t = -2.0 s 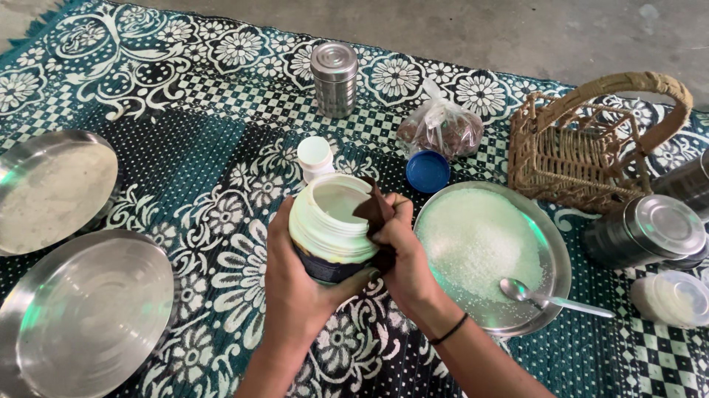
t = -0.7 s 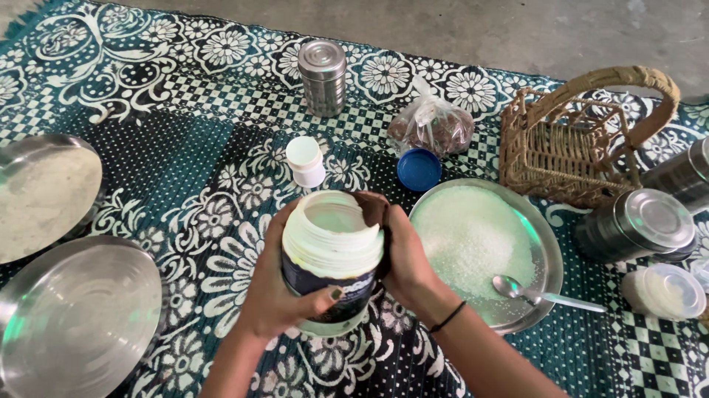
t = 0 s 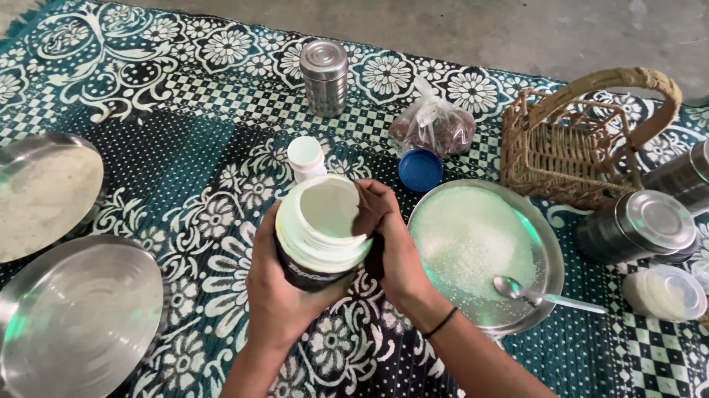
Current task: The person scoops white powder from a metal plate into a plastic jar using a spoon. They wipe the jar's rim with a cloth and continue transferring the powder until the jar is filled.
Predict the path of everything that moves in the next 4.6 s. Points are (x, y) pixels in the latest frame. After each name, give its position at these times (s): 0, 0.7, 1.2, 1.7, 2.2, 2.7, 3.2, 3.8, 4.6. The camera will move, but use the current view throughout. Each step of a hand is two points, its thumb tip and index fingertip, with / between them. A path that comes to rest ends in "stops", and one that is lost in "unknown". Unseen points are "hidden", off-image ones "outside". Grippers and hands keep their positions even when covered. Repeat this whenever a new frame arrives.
large white plastic jar with dark blue label: (322, 235) (286, 255) (273, 246) (283, 253) (293, 252) (294, 243) (292, 248) (284, 236) (273, 242)
dark brown cloth: (369, 221) (373, 229) (375, 239) (362, 254) (343, 224) (351, 223) (362, 233) (325, 253) (340, 226)
left hand: (356, 271)/(281, 204) (299, 310)/(269, 228) (288, 297)/(257, 220) (285, 299)/(273, 230) (303, 296)/(269, 229) (320, 292)/(256, 210) (316, 295)/(264, 214) (318, 279)/(238, 207) (307, 279)/(242, 213)
right hand: (381, 207)/(356, 187) (407, 219)/(368, 183) (403, 219)/(370, 203) (371, 237)/(362, 229) (358, 221)/(350, 204) (359, 232)/(352, 216) (380, 223)/(368, 215) (346, 275)/(327, 256) (356, 262)/(345, 216)

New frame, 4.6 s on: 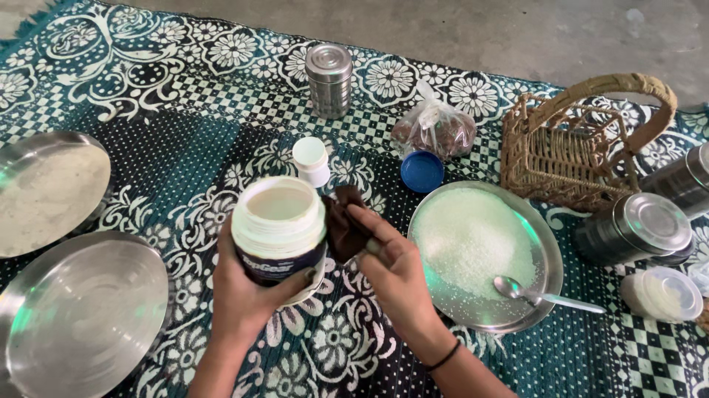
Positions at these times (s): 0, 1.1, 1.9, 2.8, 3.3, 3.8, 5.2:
large white plastic jar with dark blue label: (279, 238) (317, 248) (322, 241) (330, 240) (336, 262) (335, 233) (328, 236)
dark brown cloth: (345, 223) (366, 234) (372, 234) (370, 251) (393, 261) (368, 246) (368, 258)
left hand: (312, 274)/(249, 209) (345, 281)/(294, 219) (356, 277)/(296, 211) (343, 288)/(312, 209) (319, 297)/(318, 215) (362, 280)/(311, 200) (343, 288)/(306, 206)
right hand: (360, 259)/(350, 213) (375, 233)/(371, 228) (377, 237)/(377, 229) (380, 258)/(371, 201) (404, 239)/(364, 242) (352, 251)/(369, 205) (371, 250)/(374, 212)

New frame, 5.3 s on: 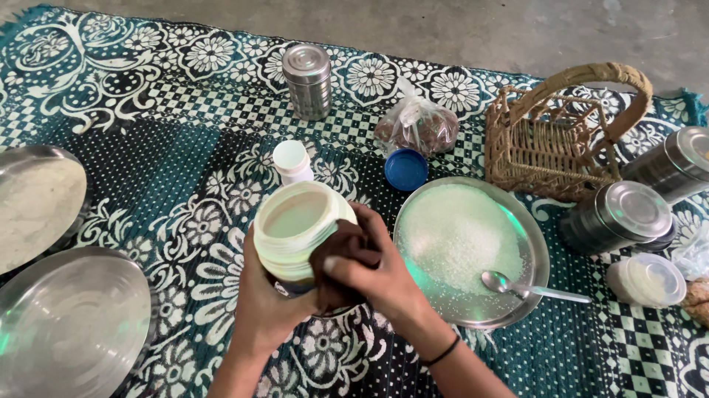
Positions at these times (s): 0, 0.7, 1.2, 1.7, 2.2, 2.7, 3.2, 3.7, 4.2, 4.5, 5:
large white plastic jar with dark blue label: (301, 241) (301, 269) (303, 275) (294, 254) (287, 280) (283, 310) (297, 310) (280, 297) (270, 255) (337, 259) (363, 256)
dark brown cloth: (339, 263) (344, 302) (356, 297) (330, 285) (337, 309) (351, 319) (385, 270) (394, 272) (306, 228) stops
left hand: (334, 294)/(282, 215) (304, 329)/(287, 224) (297, 333)/(286, 212) (308, 304)/(258, 202) (282, 334)/(269, 214) (273, 358)/(276, 226) (288, 355)/(272, 234) (270, 338)/(244, 227) (298, 285)/(211, 214) (372, 291)/(294, 221) (389, 288)/(322, 223)
right hand: (334, 266)/(352, 212) (345, 296)/(339, 228) (363, 269)/(338, 254) (322, 286)/(331, 215) (338, 294)/(327, 238) (348, 276)/(337, 260) (398, 224)/(374, 241) (413, 215)/(367, 225) (331, 215)/(344, 225) (438, 233)/(435, 230) (545, 232)/(540, 225)

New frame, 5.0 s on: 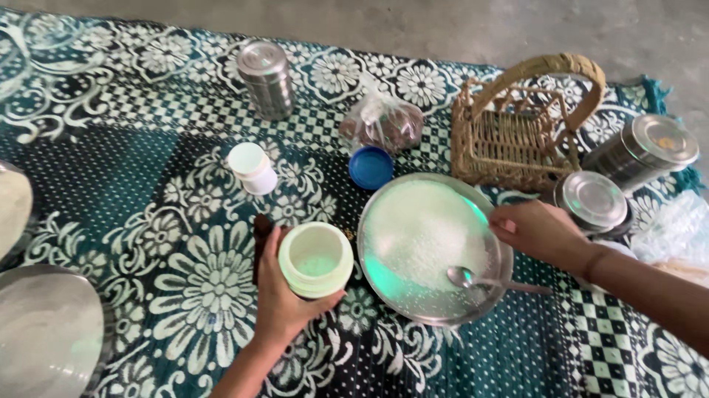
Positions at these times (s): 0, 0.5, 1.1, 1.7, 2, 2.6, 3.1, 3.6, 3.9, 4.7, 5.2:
large white plastic jar with dark blue label: (316, 262) (321, 257) (321, 254) (319, 256) (319, 255) (318, 255) (317, 255) (317, 256) (317, 256) (331, 275) (337, 279)
left hand: (342, 293)/(274, 231) (346, 292)/(278, 226) (347, 287)/(282, 226) (347, 288)/(280, 227) (347, 288)/(281, 226) (347, 288)/(281, 227) (345, 289)/(279, 229) (346, 289)/(280, 229) (346, 290)/(279, 229) (358, 308)/(299, 241) (361, 309)/(304, 245)
right hand: (498, 231)/(494, 224) (452, 210)/(444, 205) (444, 216)/(435, 208) (447, 214)/(445, 211) (449, 211)/(445, 207) (444, 214)/(442, 210) (446, 216)/(447, 210) (456, 211)/(455, 203) (515, 227)/(512, 222) (497, 286)/(509, 277) (520, 273)/(521, 295)

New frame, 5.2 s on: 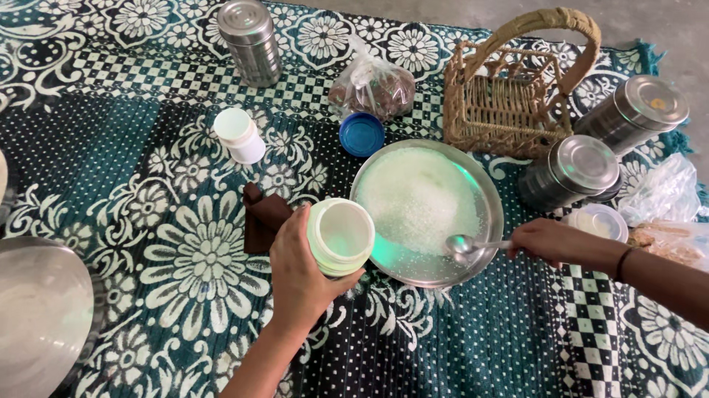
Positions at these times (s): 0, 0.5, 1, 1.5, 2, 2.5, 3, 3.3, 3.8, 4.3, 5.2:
steel spoon: (490, 244) (451, 221) (465, 216) (465, 217) (444, 179) (381, 211) (456, 194) (448, 199) (465, 205) (438, 194) (464, 173)
right hand: (514, 236)/(514, 257) (465, 218)/(460, 232) (493, 206)/(481, 217) (500, 203)/(487, 213) (485, 154)/(471, 169) (408, 222)/(399, 209) (476, 187)/(472, 191) (464, 189)/(456, 197) (498, 187)/(484, 197) (473, 172)/(459, 184) (485, 167)/(478, 173)

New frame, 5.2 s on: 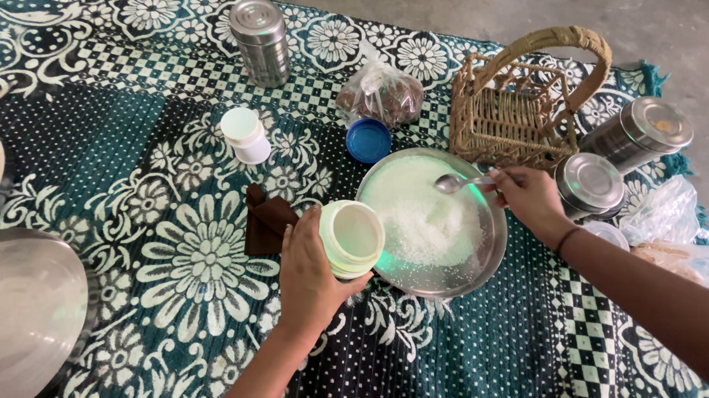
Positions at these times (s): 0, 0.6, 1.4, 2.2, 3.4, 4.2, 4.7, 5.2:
steel spoon: (474, 181) (459, 206) (441, 194) (467, 174) (461, 212) (390, 209) (479, 194) (463, 213)
right hand: (495, 176)/(488, 181) (484, 192)/(473, 203) (478, 169)/(462, 184) (499, 171)/(488, 170) (504, 199)/(489, 206) (427, 214)/(420, 205) (508, 188)/(500, 193) (484, 203)/(473, 208)

